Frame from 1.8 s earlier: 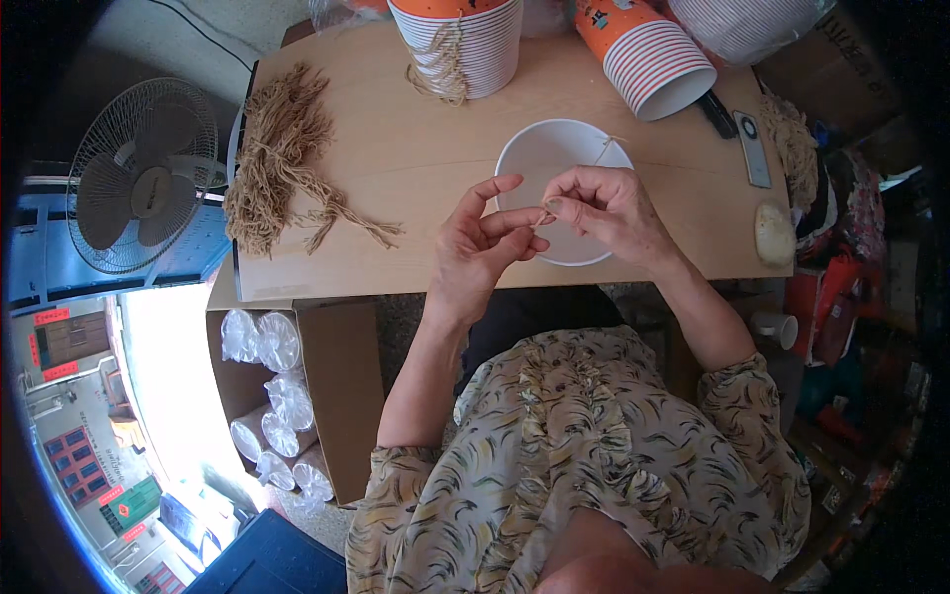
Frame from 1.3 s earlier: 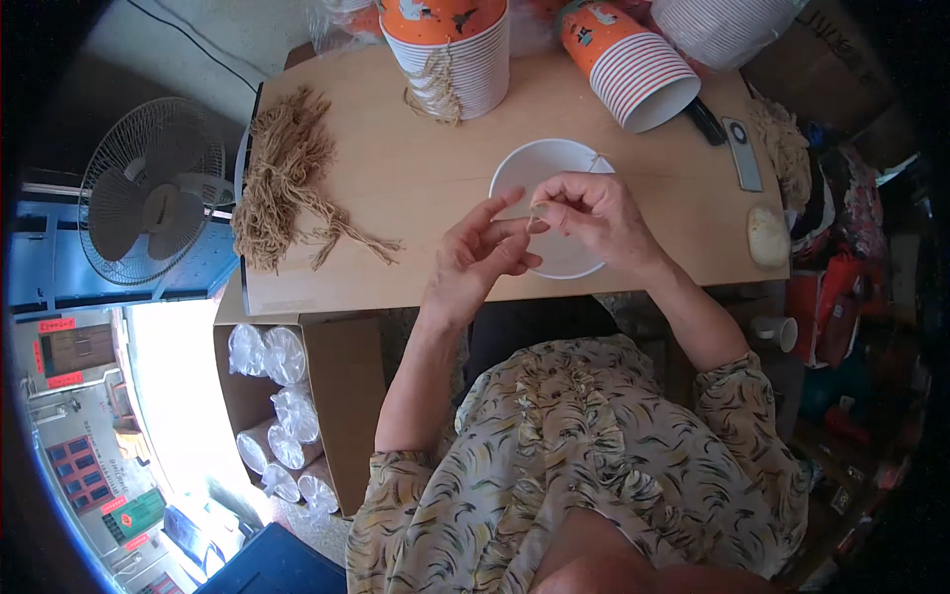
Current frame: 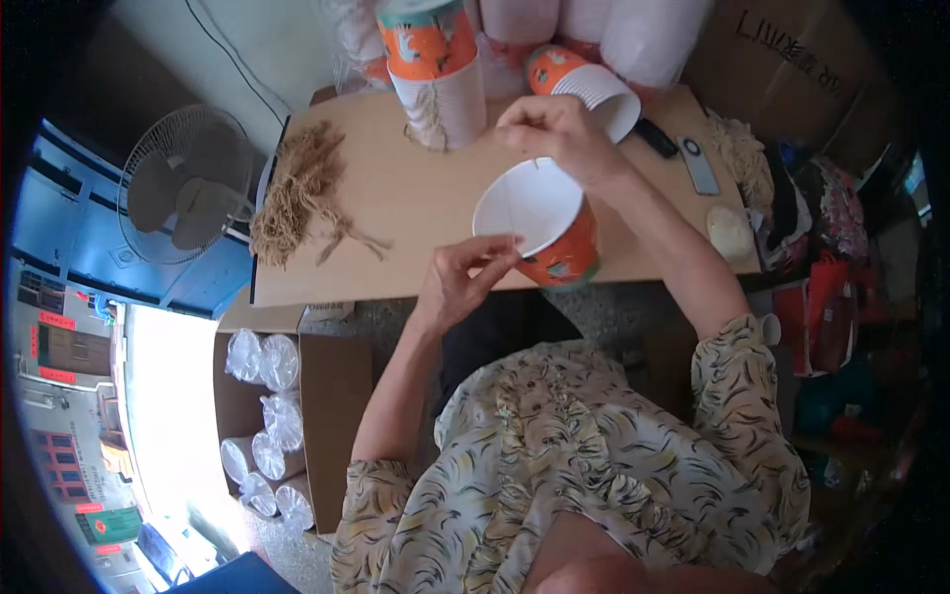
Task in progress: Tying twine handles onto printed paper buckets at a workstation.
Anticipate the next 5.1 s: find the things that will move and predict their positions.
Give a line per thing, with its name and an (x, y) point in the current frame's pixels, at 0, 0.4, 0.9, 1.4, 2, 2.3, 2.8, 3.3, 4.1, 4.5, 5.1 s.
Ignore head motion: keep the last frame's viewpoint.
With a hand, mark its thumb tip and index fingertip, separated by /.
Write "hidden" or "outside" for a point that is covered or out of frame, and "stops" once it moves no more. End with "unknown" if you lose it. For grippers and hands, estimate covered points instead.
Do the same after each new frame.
orange printed paper bucket: (540, 223) (532, 123) (539, 19) outside (425, 14) (420, 13) (420, 21) (420, 36) stops
piece of tan twine: (520, 186) (457, 191) (447, 46) (427, 29) (419, 69) (411, 64) hidden hidden hidden hidden hidden
left hand: (512, 258)/(514, 245) (484, 202)/(490, 202) (438, 91)/(444, 69) (346, 33)/(353, 28) (376, 64)/(387, 57) (389, 57)/(381, 49) (401, 70)/(380, 61) (410, 83)/(385, 69) (399, 95)/(381, 82) (367, 104)/(365, 97) (453, 98)/(376, 62)
right hand: (509, 135)/(505, 138) (615, 116)/(587, 74) (597, 1)/outside outside outside outside outside (394, 26)/(417, 8) (396, 25)/(416, 6) (395, 26)/(423, 5) (395, 29)/(409, 11)

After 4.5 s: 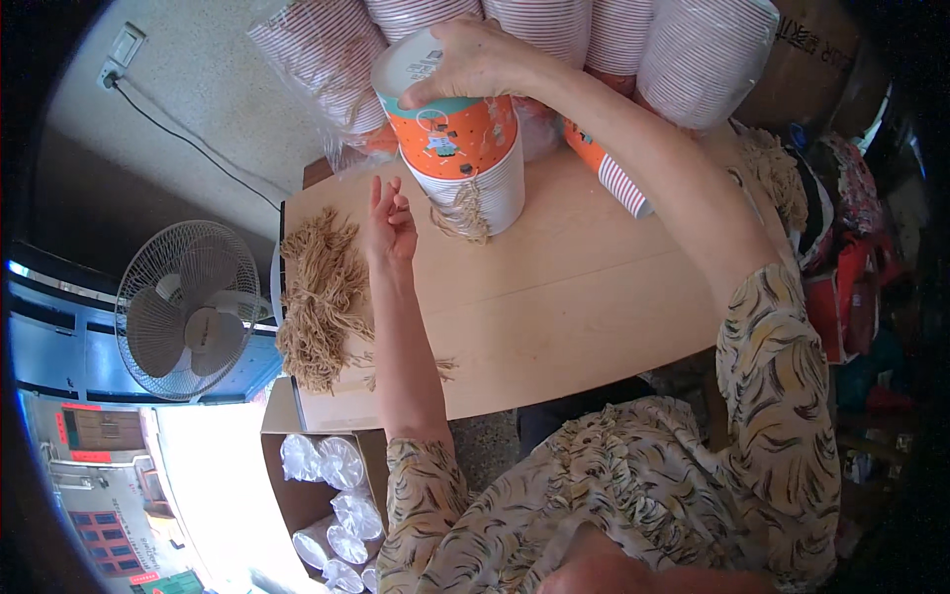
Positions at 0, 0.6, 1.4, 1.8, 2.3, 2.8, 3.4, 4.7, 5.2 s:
orange printed paper bucket: (663, 183) (663, 183) (663, 183) (663, 183) (648, 190) (662, 187) (618, 287) (545, 288) (545, 288)
left hand: (381, 190)/(374, 177) (501, 192)/(387, 148) (450, 247)/(400, 219) (492, 336)/(487, 321) (646, 171)/(644, 163) (665, 162)/(658, 156) (484, 289)/(480, 282) (516, 365)/(525, 360) (488, 355)/(492, 345)
right hand: (412, 109)/(436, 64) (415, 116)/(419, 76) (591, 191)/(596, 170) (700, 187)/(705, 176) (668, 164)/(670, 155) (683, 172)/(684, 162) (666, 256)/(680, 260) (614, 370)/(614, 385) (661, 378)/(663, 392)

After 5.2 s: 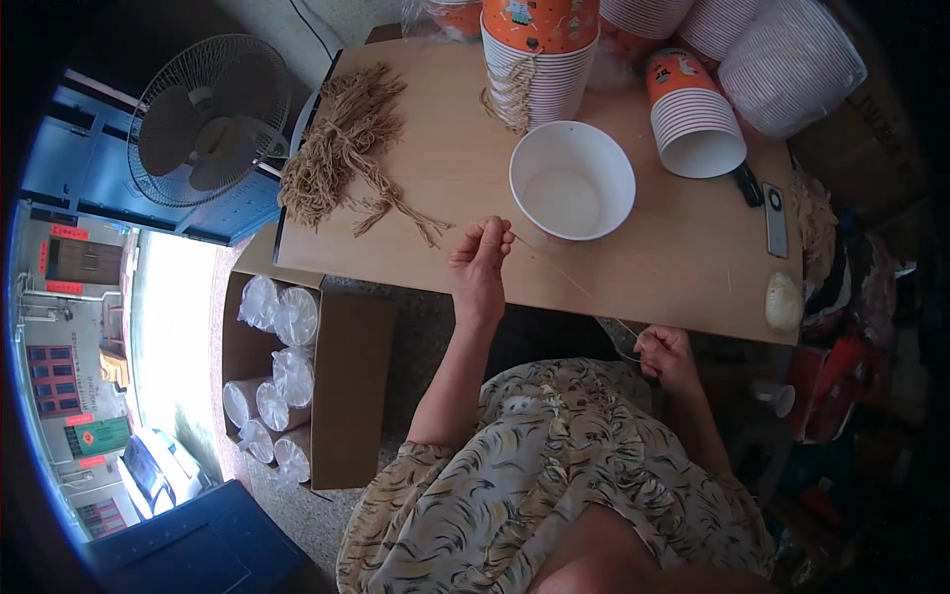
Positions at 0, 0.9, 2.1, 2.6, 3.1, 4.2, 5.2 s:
orange printed paper bucket: (572, 181) (572, 181) (580, 222) (588, 229) (589, 225) (582, 220) (577, 234)
piece of tan twine: (582, 297) (616, 314) (596, 269) (591, 280) (590, 279) (591, 280) (585, 214)
left hand: (489, 224)/(497, 218) (579, 297)/(579, 297) (551, 292)/(568, 280) (557, 298)/(572, 284) (561, 294)/(575, 282) (559, 291)/(584, 279) (568, 244)/(577, 237)
right hand: (645, 335)/(641, 351) (618, 318)/(625, 286) (604, 262)/(611, 267) (599, 274)/(606, 276) (602, 271)/(608, 272) (603, 275)/(608, 276) (592, 243)/(594, 225)

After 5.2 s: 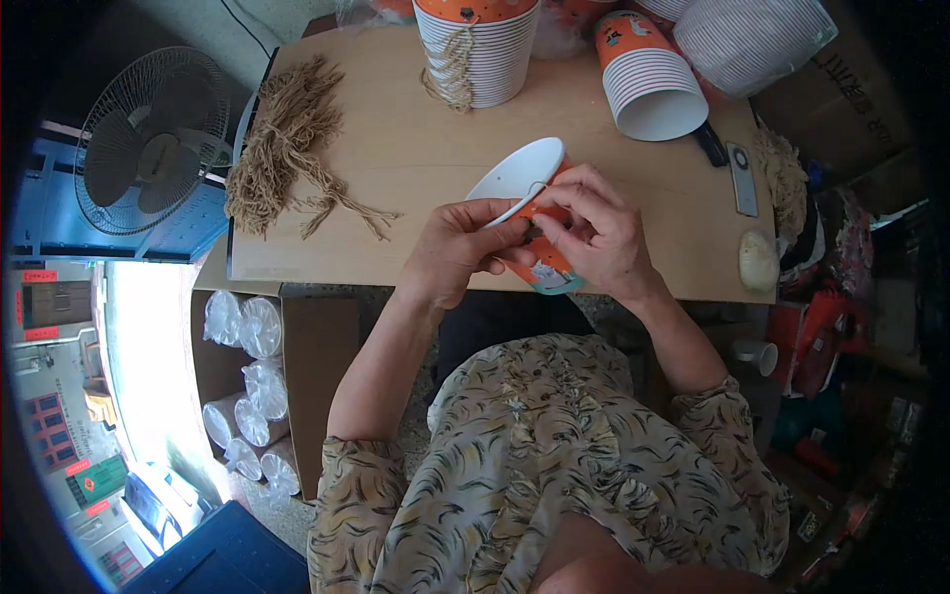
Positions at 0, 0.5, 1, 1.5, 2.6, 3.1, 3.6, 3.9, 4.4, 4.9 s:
orange printed paper bucket: (528, 212) (509, 195) (460, 166) (472, 159) stops
piece of tan twine: (536, 190) (537, 193) (544, 217) (571, 221) (579, 188) (574, 195) (557, 202) (551, 205) (549, 190) (548, 195)
left hand: (521, 224)/(530, 215) (524, 225)/(532, 213) (490, 223)/(491, 190) (550, 203)/(558, 181) (564, 182)/(563, 197) (553, 204)/(558, 202) (543, 213)/(549, 200) (541, 209)/(541, 192) (526, 197)/(530, 195) (535, 199)/(540, 195)
right hand: (546, 220)/(546, 201) (544, 214)/(550, 206) (577, 218)/(577, 229) (598, 230)/(598, 234) (599, 190)/(593, 190) (590, 178)/(586, 182) (565, 188)/(565, 195) (557, 193)/(560, 201) (573, 202)/(567, 190) (556, 210)/(558, 202)

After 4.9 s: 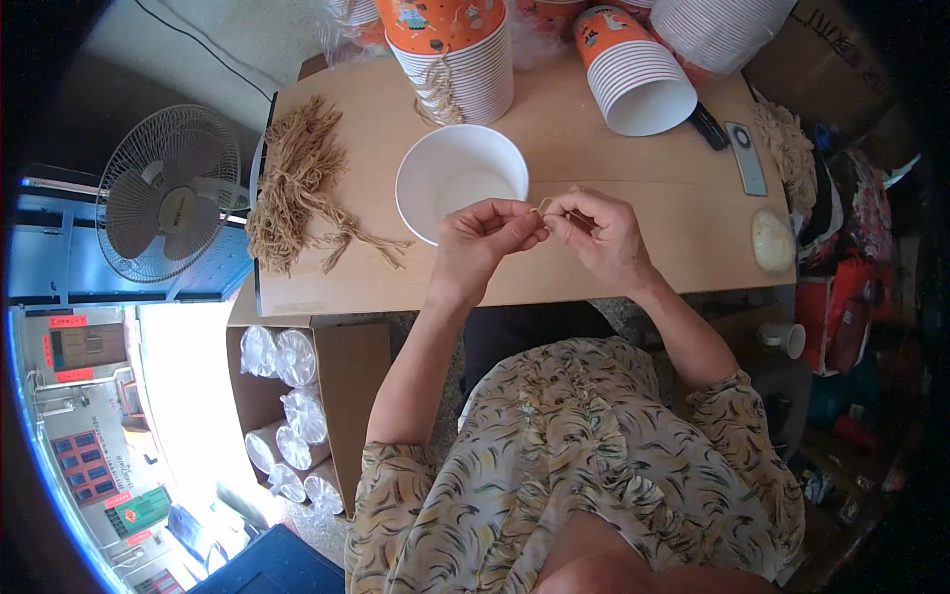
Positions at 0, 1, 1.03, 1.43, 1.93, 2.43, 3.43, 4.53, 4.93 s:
piece of tan twine: (542, 209) (559, 220) (559, 221) (550, 222) (554, 237) (548, 243) (553, 224) (565, 191) (580, 205)
left hand: (529, 215)/(535, 210) (543, 231)/(546, 228) (543, 231)/(546, 228) (538, 229)/(539, 223) (545, 242)/(546, 235) (541, 243)/(539, 237) (537, 230)/(542, 217) (540, 219)/(543, 212) (531, 228)/(528, 222)
right hand: (551, 222)/(552, 215) (569, 189)/(567, 213) (568, 191)/(564, 211) (566, 215)/(555, 221) (561, 234)/(557, 234) (556, 243)/(554, 238) (563, 219)/(559, 226) (590, 187)/(589, 191) (629, 199)/(625, 196)

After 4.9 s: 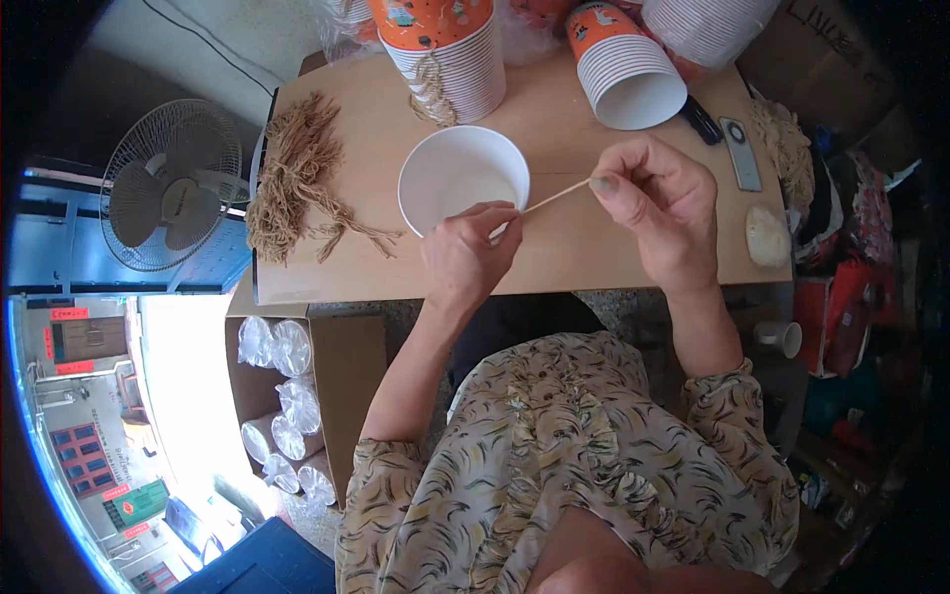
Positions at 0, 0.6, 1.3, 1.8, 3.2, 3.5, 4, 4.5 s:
orange printed paper bucket: (463, 183) (454, 171) (454, 171) (454, 171) (470, 197) (484, 223) stops
piece of tan twine: (561, 193) (591, 184) (531, 235) (525, 239) (482, 171) (475, 200) (472, 210) (476, 209)
left hand: (517, 219)/(514, 213) (535, 262)/(543, 257) (526, 262)/(522, 254) (519, 259)/(514, 255) (450, 264)/(451, 250) (461, 297)/(470, 281) stops
right hand: (602, 183)/(599, 180) (633, 175)/(621, 177) (547, 254)/(545, 255) (545, 258)/(544, 259) (484, 219)/(491, 216) (498, 259)/(504, 253) (494, 273)/(500, 266) (496, 272)/(500, 267)

